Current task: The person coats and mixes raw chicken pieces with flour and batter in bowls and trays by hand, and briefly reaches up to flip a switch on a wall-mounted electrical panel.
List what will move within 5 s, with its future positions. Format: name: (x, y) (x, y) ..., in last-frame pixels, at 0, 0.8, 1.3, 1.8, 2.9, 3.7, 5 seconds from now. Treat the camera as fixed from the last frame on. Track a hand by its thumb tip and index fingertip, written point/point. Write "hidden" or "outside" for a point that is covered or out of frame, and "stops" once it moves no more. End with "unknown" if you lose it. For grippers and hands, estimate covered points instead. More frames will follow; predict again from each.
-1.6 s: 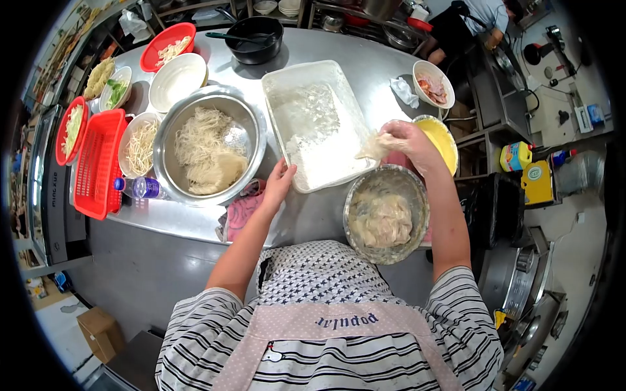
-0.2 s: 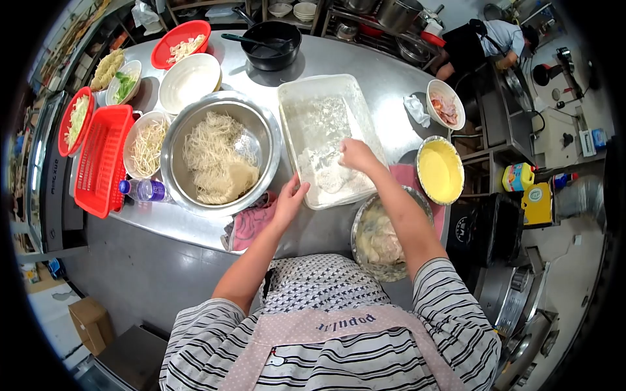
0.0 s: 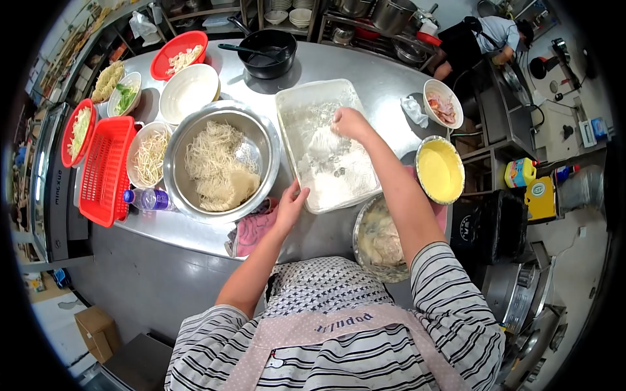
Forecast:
raw chicken piece: (326, 140) (323, 117) stops
raw chicken piece: hidden (394, 235) (414, 211) (368, 244) hidden (343, 160) (341, 119)
left hand: (305, 189)/(301, 177) (304, 169)/(289, 158) stops
right hand: (336, 130)/(336, 124) (400, 230)/(399, 224) (417, 211)/(415, 210) (366, 248)/(370, 247) (387, 216)/(387, 211) (346, 175)/(344, 171) (355, 119)/(352, 116)

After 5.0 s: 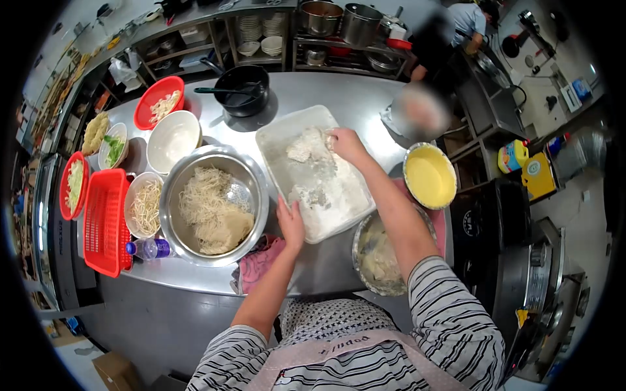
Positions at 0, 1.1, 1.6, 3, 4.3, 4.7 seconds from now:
left hand: (295, 203)/(280, 196) (481, 226)/(479, 228) (511, 174)/(512, 176) (571, 98)/(573, 91) (571, 89)/(571, 90) (551, 143)/(552, 144)
right hand: (335, 144)/(332, 142) (548, 261)/(546, 264) (559, 212)/(558, 213) (559, 160)/(558, 160) (559, 161)/(557, 160) (549, 183)/(547, 182)

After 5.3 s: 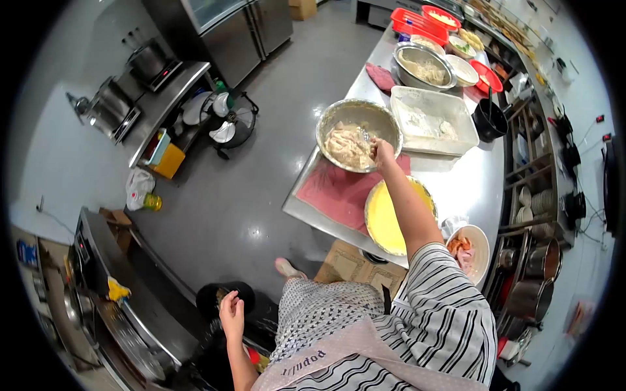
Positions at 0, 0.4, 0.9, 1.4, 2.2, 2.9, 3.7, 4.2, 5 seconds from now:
white rectangular flour tray: (433, 121) (433, 121) (433, 121) (433, 121) (430, 118) (429, 113) stops
raw chicken piece: hidden hidden hidden hidden (359, 137) (353, 131) (419, 82) (401, 96) (408, 127)
left hand: (240, 302)/(235, 293) (212, 173)/(214, 168) (256, 100)/(262, 96) (309, 75)/(313, 76) (397, 94)/(410, 98) (395, 87)/(407, 92) unknown
right hand: (374, 142)/(373, 140) (352, 143)/(357, 136) (359, 141)/(362, 141) (353, 134)/(357, 137) (354, 130)/(359, 135) (355, 127)/(359, 129) (419, 75)/(422, 79) (396, 95)/(398, 96) (419, 132)/(418, 134)

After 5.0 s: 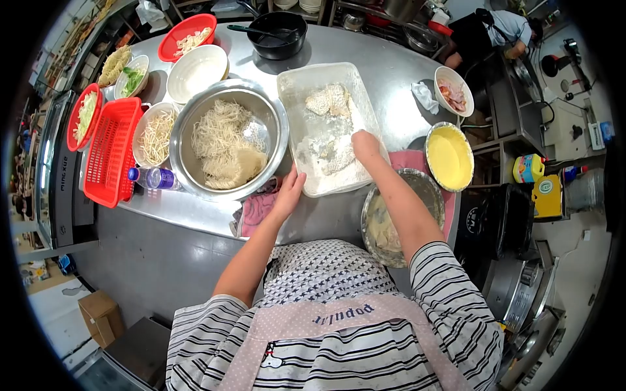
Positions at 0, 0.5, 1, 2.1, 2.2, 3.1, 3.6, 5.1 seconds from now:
raw chicken piece: (339, 156) (336, 120) (341, 105) stops
left hand: (304, 175)/(298, 159) (303, 175)/(297, 160) (302, 159)/(295, 150) (306, 161)/(296, 150) (306, 161)/(296, 150) (307, 161)/(297, 151) (308, 161)/(297, 150) (302, 160)/(295, 149)
right hand: (356, 142)/(356, 144) (348, 103)/(346, 102) (407, 190)/(405, 185) (394, 227)/(390, 221) (394, 217)/(393, 212) (375, 211)/(380, 207) (408, 205)/(404, 201) (322, 172)/(320, 170)

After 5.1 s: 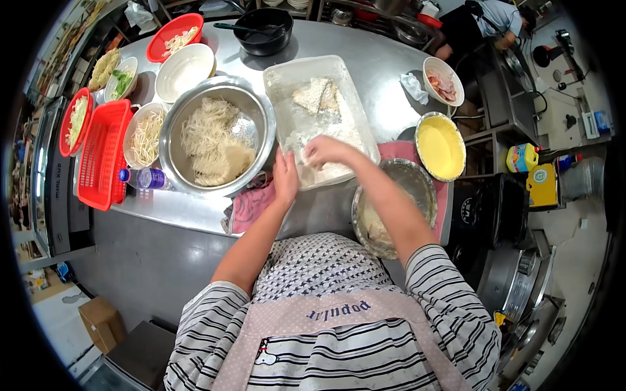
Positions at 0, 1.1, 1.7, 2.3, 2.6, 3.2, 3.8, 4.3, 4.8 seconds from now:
raw chicken piece: (307, 164) (322, 155) (323, 165) (316, 90) stops
right hand: (309, 165)/(307, 163) (338, 154)/(335, 148) (335, 167)/(335, 163) (347, 87)/(348, 79) (397, 173)/(394, 171) (401, 215)/(403, 206) (414, 226)/(415, 219) (417, 197)/(417, 196) (393, 204)/(390, 196)

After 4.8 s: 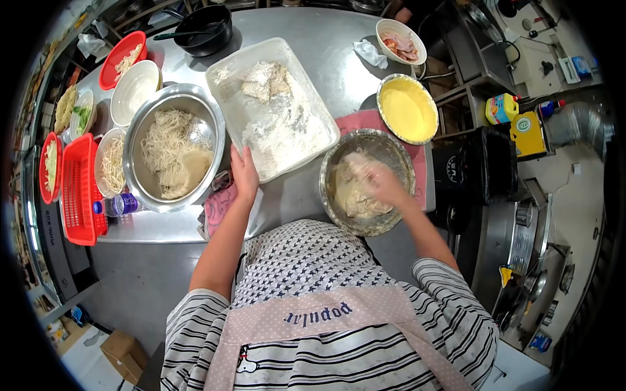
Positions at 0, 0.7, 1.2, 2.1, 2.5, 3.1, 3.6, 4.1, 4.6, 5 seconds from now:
raw chicken piece: hidden hidden hidden hidden (357, 182) (372, 168) (343, 198) (374, 166) (273, 125) (265, 162)
right hand: (360, 179)/(356, 171) (362, 176)/(359, 167) (382, 164)/(388, 157) (348, 195)/(347, 188) (363, 189)/(361, 181) (373, 174)/(373, 166) (347, 202)/(348, 197) (381, 164)/(381, 160) (278, 130)/(271, 122) (264, 158)/(261, 156)

